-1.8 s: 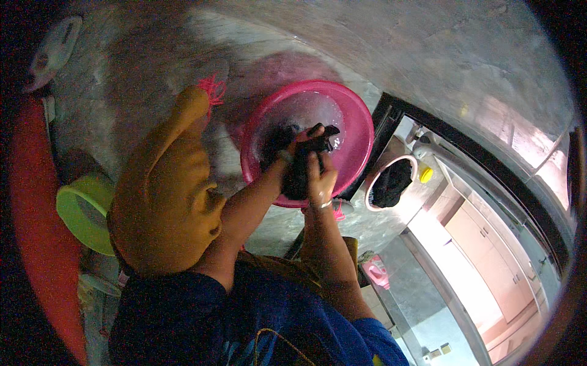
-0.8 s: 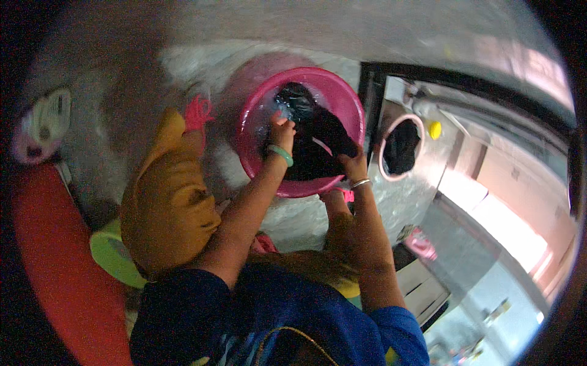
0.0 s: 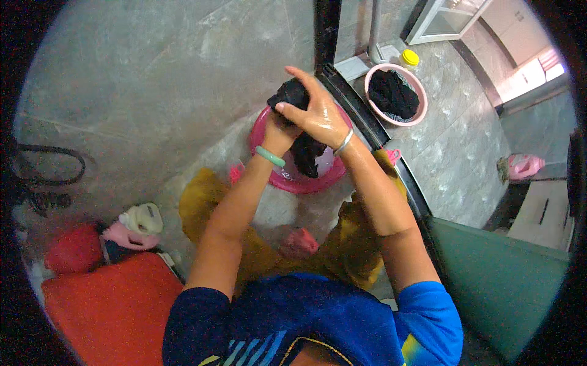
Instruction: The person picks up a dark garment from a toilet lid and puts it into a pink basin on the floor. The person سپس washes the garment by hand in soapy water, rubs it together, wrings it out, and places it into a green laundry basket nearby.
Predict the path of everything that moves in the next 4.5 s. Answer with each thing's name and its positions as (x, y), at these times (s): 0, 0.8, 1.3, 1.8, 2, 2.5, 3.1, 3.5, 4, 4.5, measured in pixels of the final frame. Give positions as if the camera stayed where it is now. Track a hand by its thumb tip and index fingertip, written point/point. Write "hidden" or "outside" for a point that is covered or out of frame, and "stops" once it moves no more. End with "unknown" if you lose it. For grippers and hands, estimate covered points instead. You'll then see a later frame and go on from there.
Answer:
wet black garment: (298, 124) (287, 106) (295, 135) (320, 120) (322, 112) (307, 116) (298, 138) (313, 144) (310, 131) (315, 135)
left hand: (315, 123)/(296, 88) (273, 54)/(274, 54) (283, 94)/(264, 84) (284, 70)/(286, 60) (294, 66)/(301, 59) (292, 52)/(296, 59) (290, 96)/(281, 91) (316, 106)/(290, 72) (274, 98)/(302, 98) (268, 149)/(273, 137)
right hand: (282, 105)/(295, 66) (305, 78)/(273, 91) (273, 135)/(295, 95) (332, 97)/(315, 97) (335, 96)/(313, 93) (308, 95)/(298, 104) (284, 138)/(301, 109) (298, 120)/(293, 106) (301, 122)/(282, 108) (303, 146)/(301, 130)

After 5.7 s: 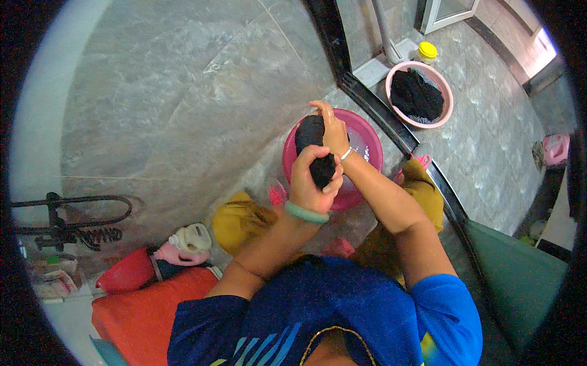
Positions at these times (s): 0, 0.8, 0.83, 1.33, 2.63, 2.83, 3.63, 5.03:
wet black garment: (315, 146) (311, 121) (316, 123) (304, 178) (329, 171) (326, 174) (317, 153) (320, 173)
left hand: (318, 149)/(325, 152) (309, 164)/(346, 154) (304, 159)/(340, 146) (276, 151)/(302, 140) (323, 154)/(316, 147) (312, 151)/(304, 140) (264, 125)/(274, 124) (322, 146)/(322, 137)
right hand: (314, 128)/(311, 104) (321, 119)/(325, 99) (323, 123)/(326, 104) (324, 207)/(307, 183) (310, 186)/(323, 140) (299, 184)/(314, 139) (333, 116)/(315, 116) (311, 195)/(323, 193)

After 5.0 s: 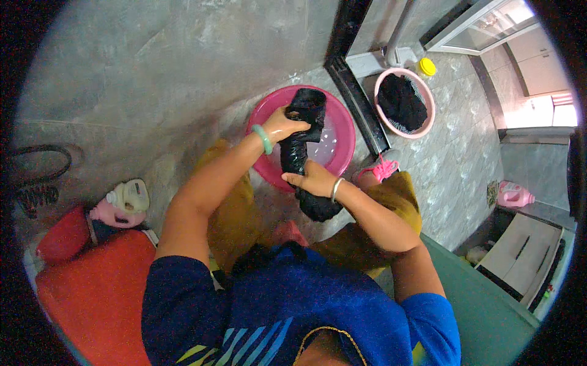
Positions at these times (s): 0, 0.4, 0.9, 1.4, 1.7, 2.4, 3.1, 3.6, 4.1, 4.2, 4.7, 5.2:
wet black garment: (298, 156) (299, 170) (288, 164) (286, 170) (284, 178) (310, 203) (350, 161) (311, 187) (302, 177) (300, 172) (299, 169) (300, 177)
left hand: (307, 126)/(309, 116) (309, 150)/(312, 133) (284, 132)/(274, 124) (290, 129)/(274, 113) (296, 133)/(273, 98) (288, 110)/(325, 138) (293, 127)/(321, 116) (288, 128)/(301, 122) (298, 127)/(302, 127) (300, 125)/(302, 127) (312, 142)/(306, 136) (310, 153)/(303, 140)
right hand: (285, 178)/(295, 177) (281, 187)/(293, 184) (279, 180)/(297, 157) (279, 177)/(298, 136) (289, 168)/(287, 152) unknown

